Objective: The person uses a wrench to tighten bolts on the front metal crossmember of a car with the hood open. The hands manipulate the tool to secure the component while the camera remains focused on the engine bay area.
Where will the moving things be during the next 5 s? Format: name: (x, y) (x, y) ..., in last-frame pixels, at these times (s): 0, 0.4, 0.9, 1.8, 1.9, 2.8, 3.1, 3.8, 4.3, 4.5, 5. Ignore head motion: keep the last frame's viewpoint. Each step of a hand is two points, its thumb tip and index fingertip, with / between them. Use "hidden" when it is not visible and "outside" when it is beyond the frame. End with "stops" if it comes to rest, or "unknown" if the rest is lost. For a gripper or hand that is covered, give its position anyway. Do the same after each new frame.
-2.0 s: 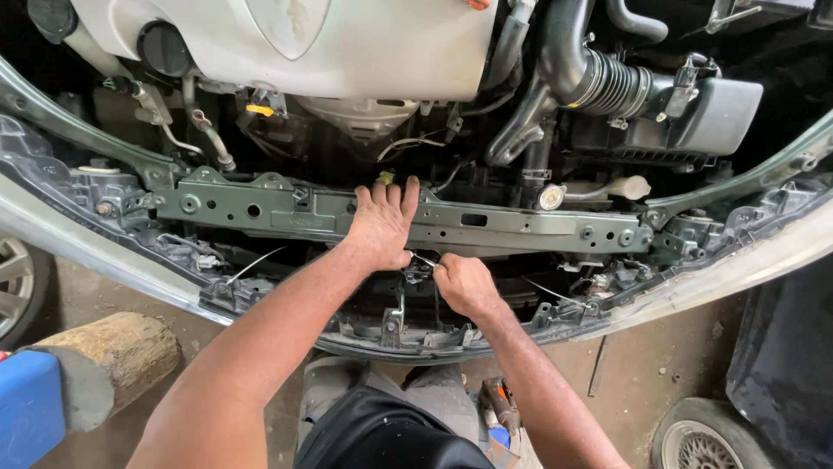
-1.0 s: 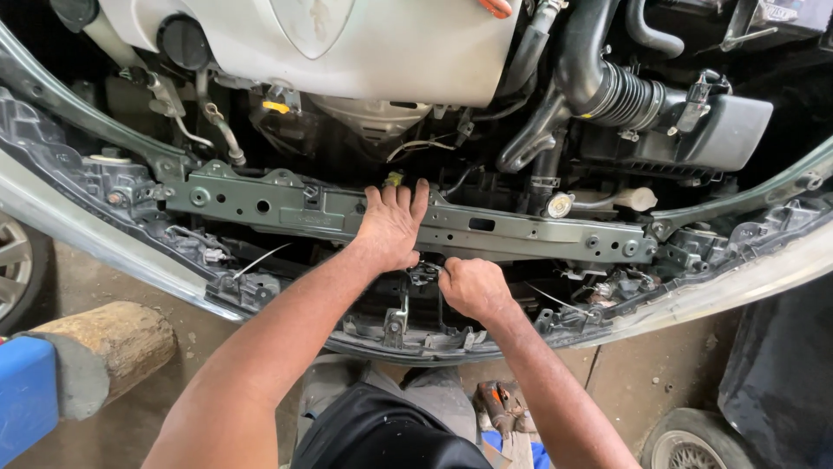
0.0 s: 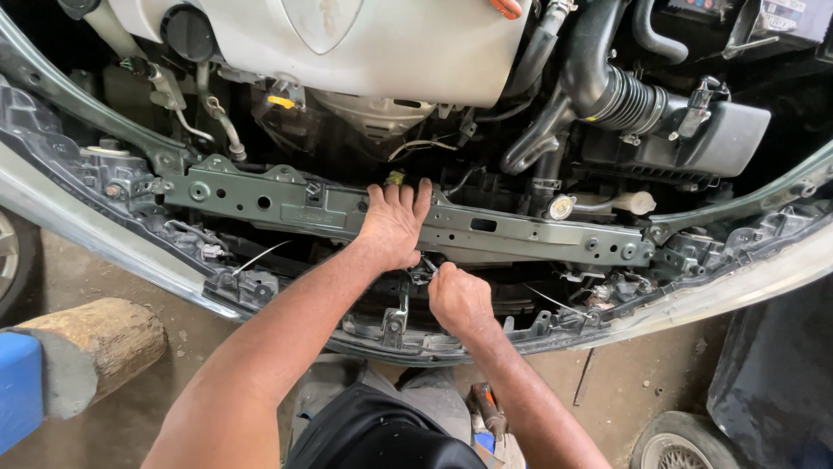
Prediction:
right hand: (433, 275)/(445, 282) (447, 268)/(458, 273) (447, 268)/(459, 274) (435, 274)/(445, 282) (433, 276)/(443, 280) (432, 275)/(439, 289) (429, 277)/(437, 292) (443, 269)/(449, 287) (442, 271)/(451, 287) (443, 273)/(450, 288) (430, 273)/(433, 290)

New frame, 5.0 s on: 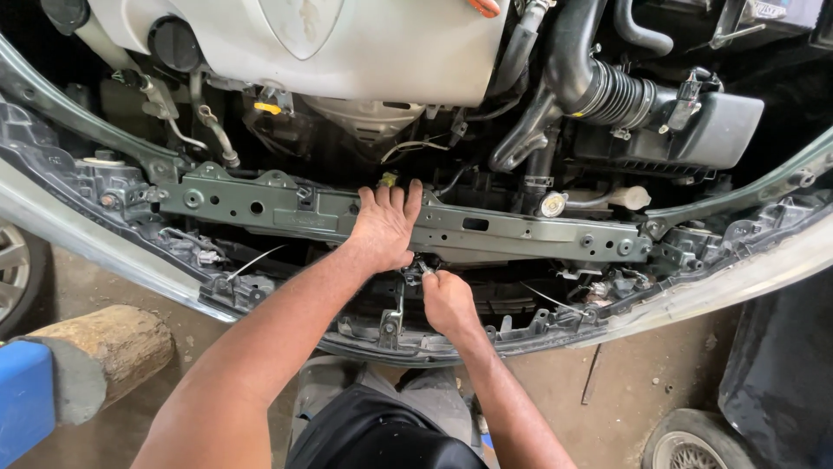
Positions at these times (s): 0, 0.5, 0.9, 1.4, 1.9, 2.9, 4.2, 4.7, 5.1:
small silver wrench: (426, 270) (428, 268) (435, 267) (439, 267) (428, 270) (436, 268) stops
right hand: (428, 272)/(432, 289) (436, 271)/(441, 289) (445, 265)/(454, 283) (450, 263)/(461, 280) (434, 271)/(431, 289) (448, 266)/(456, 283) (451, 262)/(461, 276) (454, 266)/(453, 284) (449, 269)/(457, 285)

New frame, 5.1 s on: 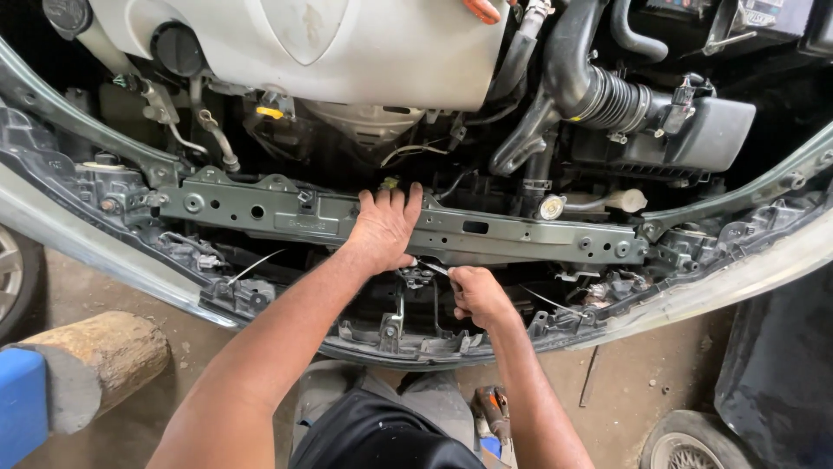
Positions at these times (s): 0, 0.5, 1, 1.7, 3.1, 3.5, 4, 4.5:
small silver wrench: (440, 270) (432, 272) (418, 271) (423, 272) (441, 267) (430, 270) (431, 268) (444, 267)
right hand: (451, 270)/(460, 287) (440, 273)/(442, 289) (420, 274)/(419, 291) (429, 268)/(428, 284) (451, 263)/(457, 281) (438, 270)/(440, 288) (439, 266)/(441, 283) (459, 260)/(462, 280)

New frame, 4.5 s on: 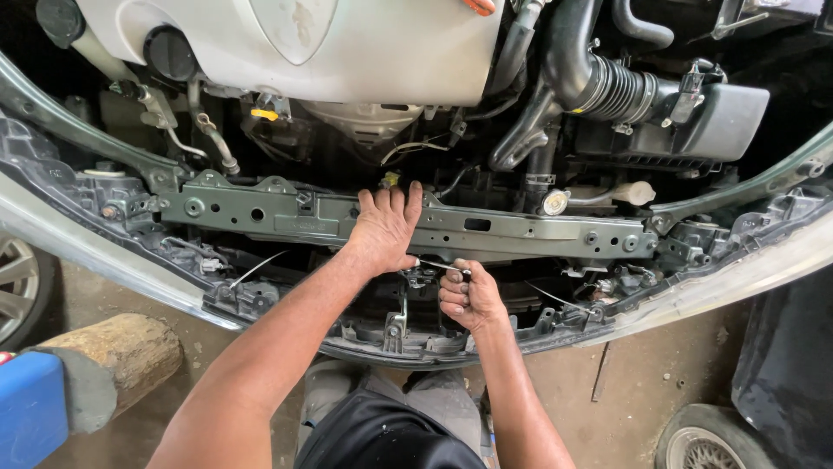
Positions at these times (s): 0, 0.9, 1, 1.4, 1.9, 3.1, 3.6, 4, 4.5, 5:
small silver wrench: (444, 266) (431, 271) (427, 270) (424, 266) (431, 268) (439, 268) (447, 208) (444, 202) (430, 222) (419, 219)
left hand: (412, 265)/(412, 183) (410, 265)/(410, 184) (410, 264)/(409, 182) (405, 264)/(410, 183) (406, 263)/(410, 184) (407, 262)/(409, 182) (411, 262)/(410, 180) (406, 253)/(369, 203) (436, 280)/(418, 255) (443, 286)/(431, 263)
right hand: (459, 259)/(463, 279) (439, 277)/(445, 279) (431, 278)/(441, 279) (427, 271)/(440, 280) (432, 274)/(446, 277) (452, 274)/(457, 277) (437, 243)/(463, 214) (437, 239)/(465, 207) (432, 263)/(452, 217) (419, 254)/(447, 221)

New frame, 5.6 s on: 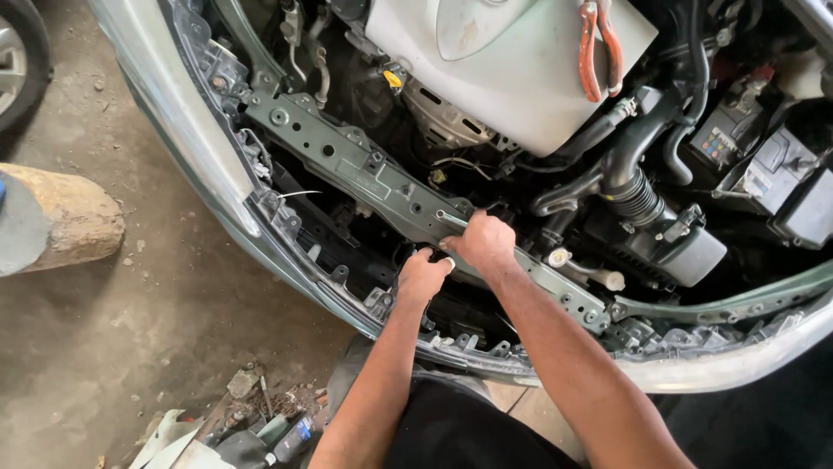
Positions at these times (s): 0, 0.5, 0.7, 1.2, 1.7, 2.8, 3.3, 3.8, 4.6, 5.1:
small silver wrench: (457, 221) (449, 273) (461, 260) (450, 256) (450, 230) (466, 195) (466, 201) (469, 207) stops
left hand: (447, 261)/(436, 254) (433, 263)/(433, 263) (432, 263)/(435, 263) (431, 257)/(431, 250) (431, 248)/(435, 250) (430, 262)/(434, 255) (435, 255)/(427, 258) (435, 252)/(423, 251) (427, 253)/(418, 253) (428, 256)/(418, 256)
right hand: (442, 246)/(480, 224) (451, 277)/(451, 264) (455, 274)/(452, 259) (439, 272)/(432, 268) (439, 248)/(462, 241) (437, 242)/(474, 210) (439, 245)/(475, 214) (443, 254)/(477, 221) stops

